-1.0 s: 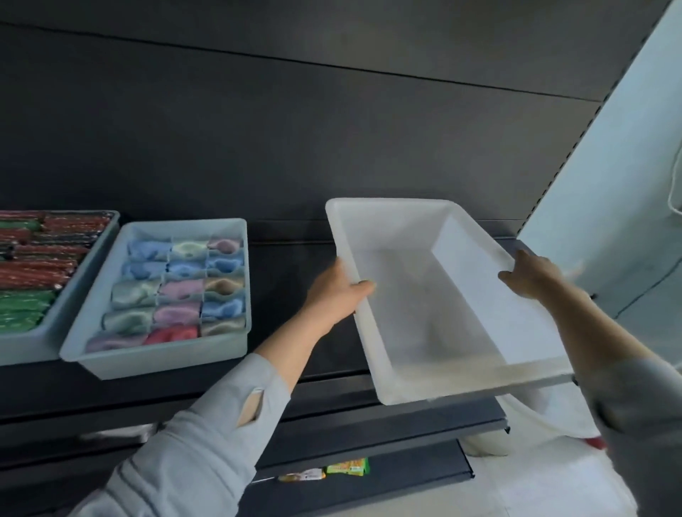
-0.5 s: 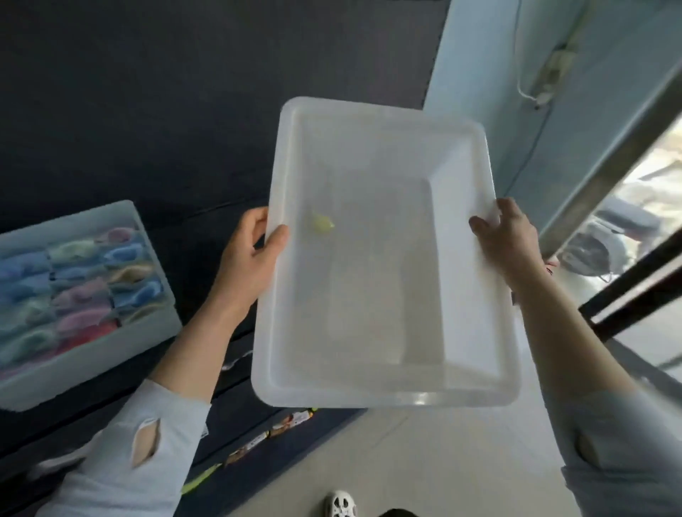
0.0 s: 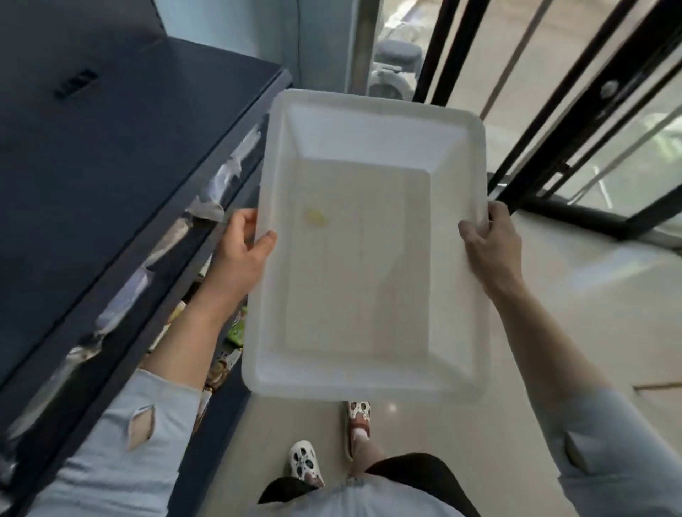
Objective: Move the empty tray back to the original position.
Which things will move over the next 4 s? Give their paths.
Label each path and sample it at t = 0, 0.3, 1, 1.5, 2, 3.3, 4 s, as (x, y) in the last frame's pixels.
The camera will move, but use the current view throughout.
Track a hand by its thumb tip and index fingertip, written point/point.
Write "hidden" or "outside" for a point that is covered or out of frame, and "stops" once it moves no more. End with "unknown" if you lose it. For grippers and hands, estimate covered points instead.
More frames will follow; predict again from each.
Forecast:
empty white plastic tray: (368, 248) (483, 271) outside outside outside outside outside
left hand: (276, 230)/(267, 216) (401, 238)/(395, 224) outside outside outside outside outside
right hand: (465, 223)/(475, 209) (586, 266)/(600, 257) outside outside outside outside outside

